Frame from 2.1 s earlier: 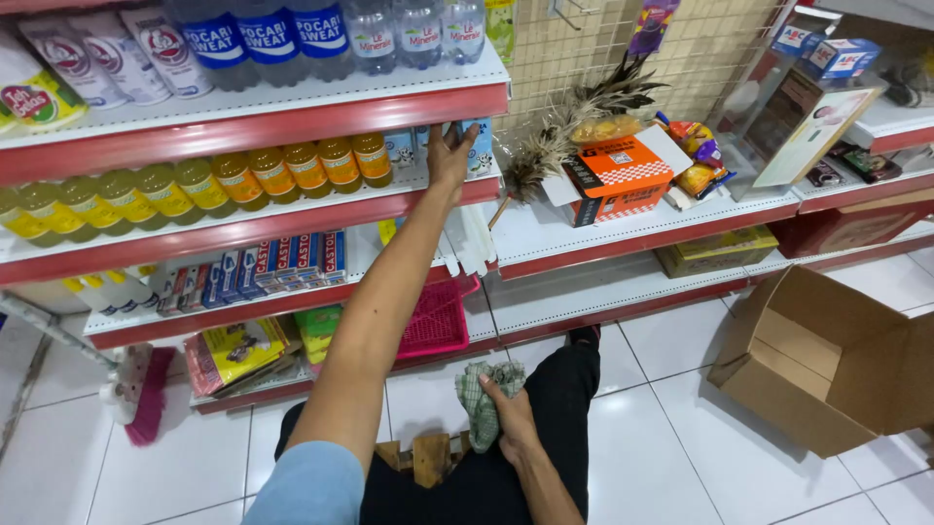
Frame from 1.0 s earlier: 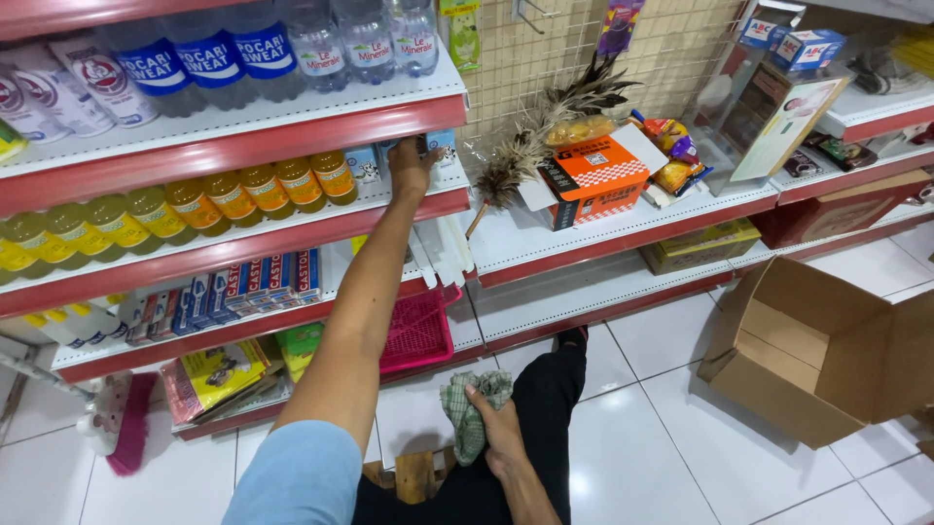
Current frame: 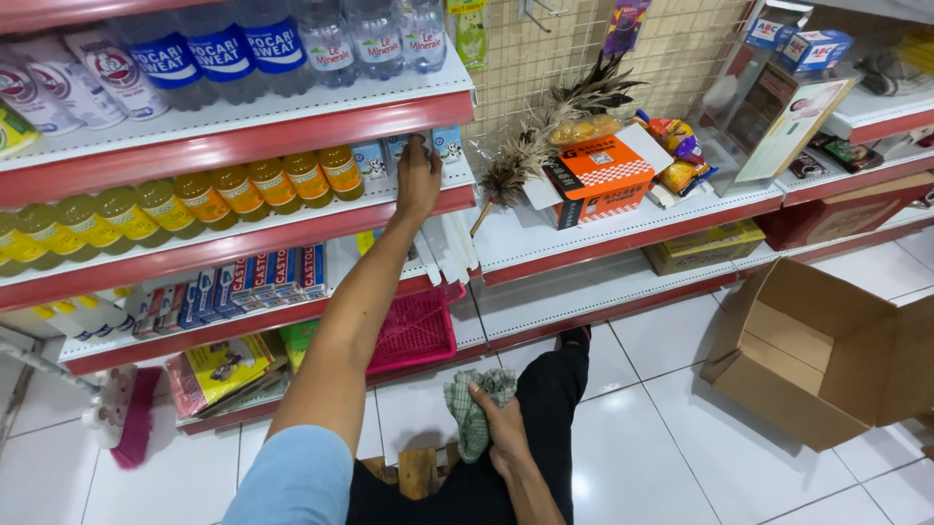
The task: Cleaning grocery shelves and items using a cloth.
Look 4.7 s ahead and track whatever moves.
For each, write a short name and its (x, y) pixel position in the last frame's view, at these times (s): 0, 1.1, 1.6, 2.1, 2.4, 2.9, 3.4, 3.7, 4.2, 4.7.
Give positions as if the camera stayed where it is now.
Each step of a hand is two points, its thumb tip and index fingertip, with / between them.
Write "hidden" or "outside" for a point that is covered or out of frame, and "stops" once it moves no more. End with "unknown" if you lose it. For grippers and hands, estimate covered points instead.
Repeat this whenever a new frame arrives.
green checked cloth: (474, 405) (476, 404) (481, 400) (489, 414) (498, 398) (479, 354) (448, 406) (454, 383) (452, 449) (416, 401)
blue Ultra Milk carton: (404, 149) (414, 158) (404, 228) (437, 377) (446, 363) (438, 384) (408, 357) (424, 396) (402, 371) (405, 400)
left hand: (435, 152)/(424, 140) (421, 178)/(402, 132) (388, 254)/(374, 222) (423, 339)/(430, 345) (431, 348)/(452, 347) (447, 379)/(455, 367) (389, 350)/(411, 360) (430, 389)/(444, 377) (384, 357)/(401, 347) (391, 385)/(431, 376)
right hand: (472, 385)/(468, 385) (474, 384)/(469, 383) (478, 382)/(475, 380) (476, 401)/(475, 392) (479, 398)/(498, 384) (450, 393)/(474, 336) (435, 455)/(431, 415) (444, 423)/(444, 372) (439, 472)/(424, 428) (409, 436)/(404, 383)

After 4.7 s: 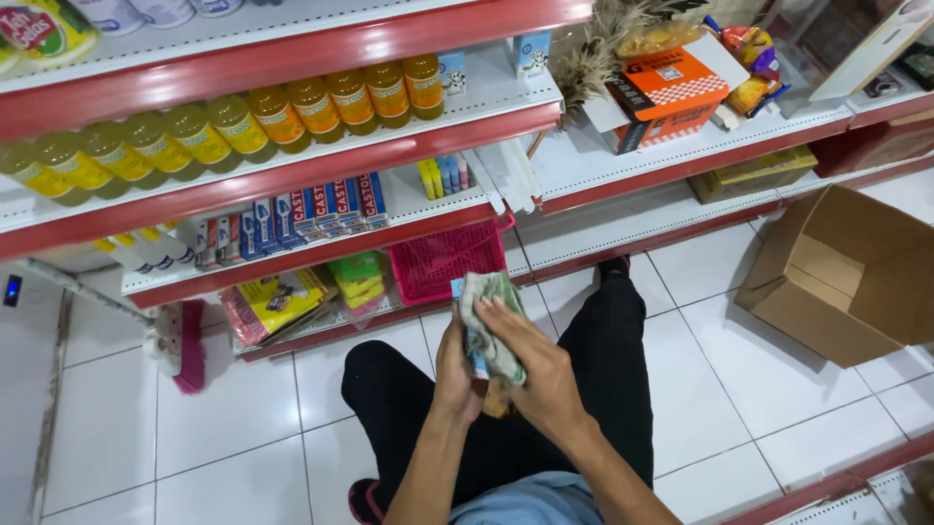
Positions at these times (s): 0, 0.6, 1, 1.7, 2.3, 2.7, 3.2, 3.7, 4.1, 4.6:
green checked cloth: (492, 324) (534, 302) (491, 363) (487, 352) (508, 302) (544, 327) (509, 348) (504, 323) (517, 289) (599, 358)
blue Ultra Milk carton: (470, 324) (485, 332) (440, 297) (443, 291) (484, 330) (450, 286) (446, 289) (499, 299) (498, 313) (528, 280)
left hand: (456, 309)/(493, 299) (467, 307)/(482, 287) (411, 282)/(446, 263) (405, 282)/(442, 267) (520, 345)/(505, 297) (427, 273)/(461, 253) (412, 279)/(455, 262) (477, 303)/(506, 295) (479, 288)/(518, 288) (525, 266)/(532, 251)
right hand: (484, 357)/(481, 307) (529, 317)/(525, 273) (499, 383)/(485, 346) (489, 381)/(468, 329) (501, 344)/(488, 297) (517, 346)/(526, 311) (502, 367)/(501, 337) (498, 336)/(493, 298) (512, 312)/(506, 267) (582, 359)/(572, 339)

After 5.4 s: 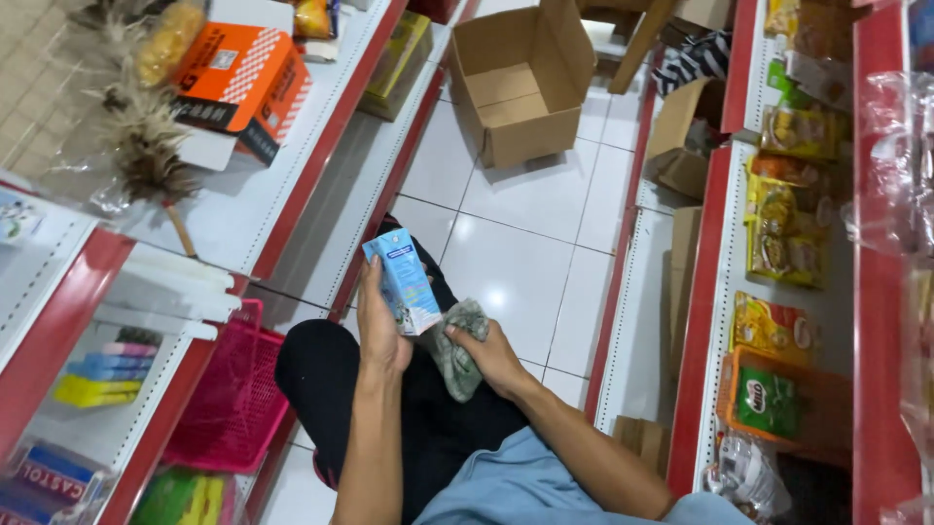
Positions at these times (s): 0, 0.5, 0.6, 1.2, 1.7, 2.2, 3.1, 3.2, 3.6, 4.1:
green checked cloth: (460, 344) (476, 302) (471, 315) (463, 324) (420, 392) (425, 394) (432, 394) stops
blue Ultra Milk carton: (403, 281) (420, 263) (406, 262) (384, 282) (196, 309) (33, 258) (8, 263) (9, 264) (5, 269) outside
left hand: (377, 258)/(396, 244) (436, 246)/(409, 228) (411, 244)/(396, 231) (380, 265)/(365, 244) (169, 315)/(129, 300) (27, 262)/outside (25, 277)/outside (21, 275)/outside (19, 279)/outside outside
right hand: (449, 326)/(443, 326) (465, 296)/(459, 280) (461, 312)/(457, 296) (449, 326)/(444, 305) (412, 389)/(414, 388) (420, 384)/(419, 388) (426, 383)/(425, 385) stops

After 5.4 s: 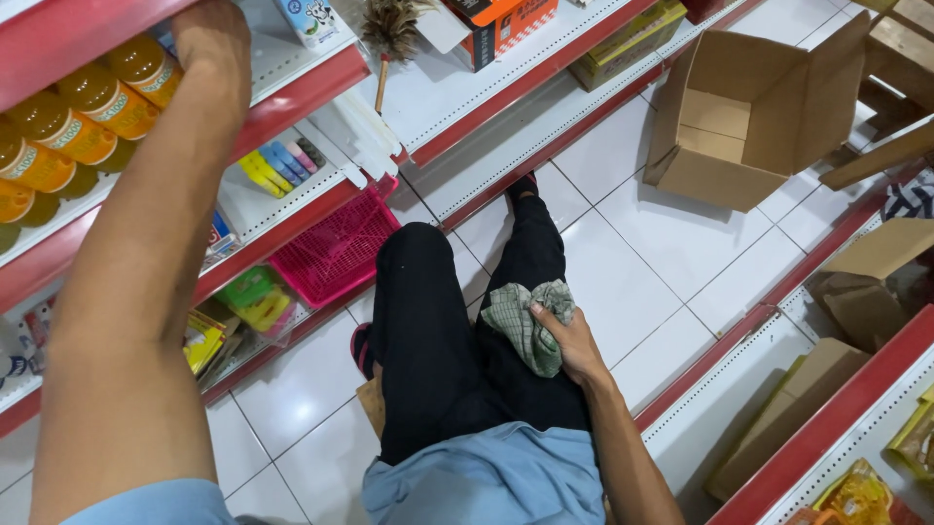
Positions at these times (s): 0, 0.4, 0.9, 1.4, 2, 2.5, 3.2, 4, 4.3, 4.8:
green checked cloth: (527, 324) (524, 328) (524, 327) (526, 326) (494, 379) (501, 335) (439, 356) (425, 439) (492, 367) (444, 364)
blue Ultra Milk carton: hidden hidden hidden (254, 53) (473, 351) (453, 342) (426, 351) (406, 338) (410, 358) (438, 358)
left hand: (215, 60)/(215, 4) (220, 82)/(229, 19) (239, 68)/(260, 31) (287, 95)/(313, 61) (465, 370)/(463, 339) (441, 376)/(418, 319) (405, 341)/(438, 315) (361, 335)/(409, 302) (371, 344)/(421, 318) (418, 337)/(447, 314)
right hand: (535, 307)/(527, 306) (532, 312)/(524, 311) (533, 312)/(525, 312) (536, 311)/(526, 309) (522, 316)/(481, 323) (461, 366)/(485, 308) (453, 384)/(429, 337) (438, 454)/(407, 426) (494, 370)/(485, 330) (459, 380)/(438, 336)

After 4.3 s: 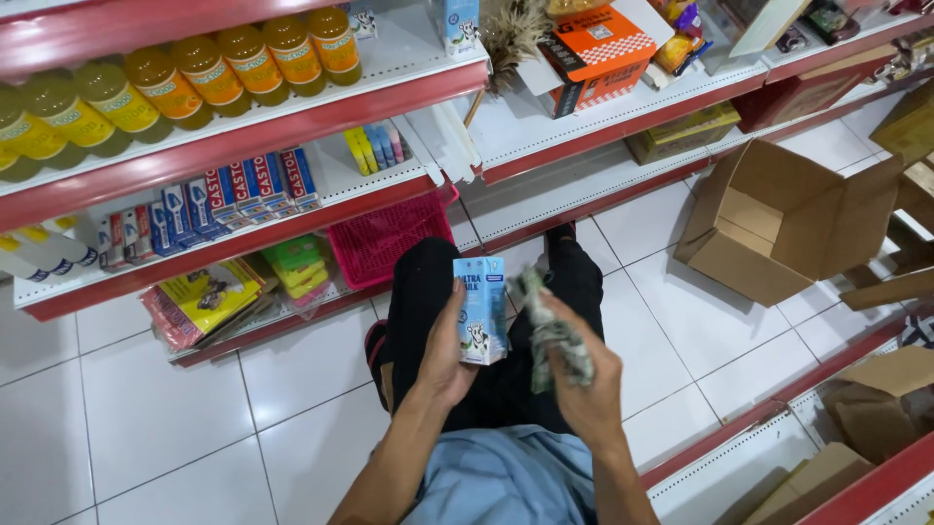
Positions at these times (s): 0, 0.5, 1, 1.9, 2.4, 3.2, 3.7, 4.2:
green checked cloth: (552, 335) (525, 308) (518, 326) (523, 311) (570, 321) (552, 330) (533, 341) (552, 326)
blue Ultra Milk carton: (480, 309) (500, 321) (496, 318) (500, 307) (482, 296) (502, 315) (489, 312) (510, 307)
left hand: (455, 285)/(496, 281) (492, 294)/(515, 288) (485, 295)/(494, 273) (494, 292)/(516, 282) (475, 279)/(490, 263) (511, 341)/(503, 274) (485, 298)/(497, 278) (512, 293)/(502, 272)
right hand: (553, 338)/(553, 301) (529, 330)/(531, 278) (511, 353)/(509, 304) (528, 337)/(530, 280) (564, 334)/(569, 286) (570, 343)/(569, 301) (542, 360)/(525, 301) (544, 322)/(541, 278)

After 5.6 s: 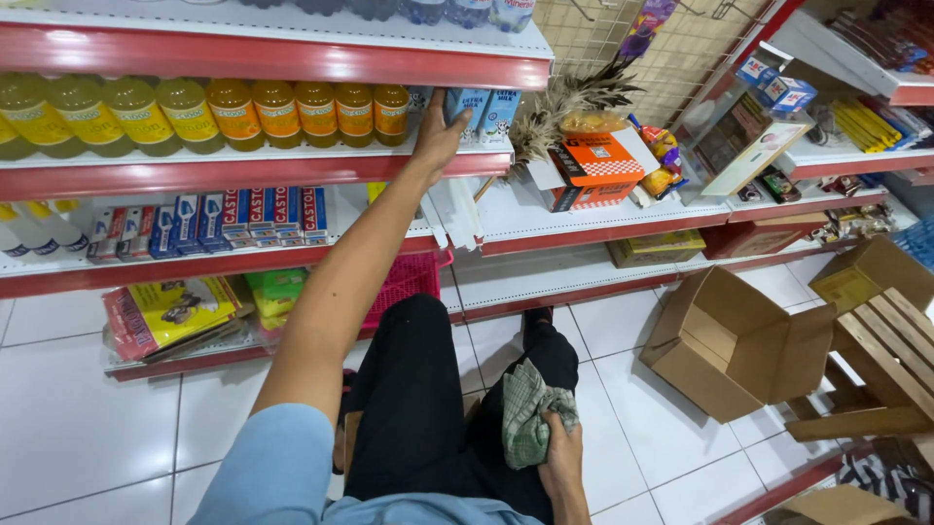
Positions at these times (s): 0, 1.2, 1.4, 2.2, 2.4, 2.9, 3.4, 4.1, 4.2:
green checked cloth: (531, 410) (528, 397) stops
left hand: (470, 112)/(445, 80) (456, 107)/(446, 92) (453, 105)/(446, 88) (458, 109)/(438, 74) (461, 102)/(444, 70) (460, 88)/(445, 70) (449, 93)/(437, 76) (462, 125)/(444, 92) (461, 127)/(445, 94)
right hand: (547, 412)/(539, 402) (544, 397)/(538, 381) stops

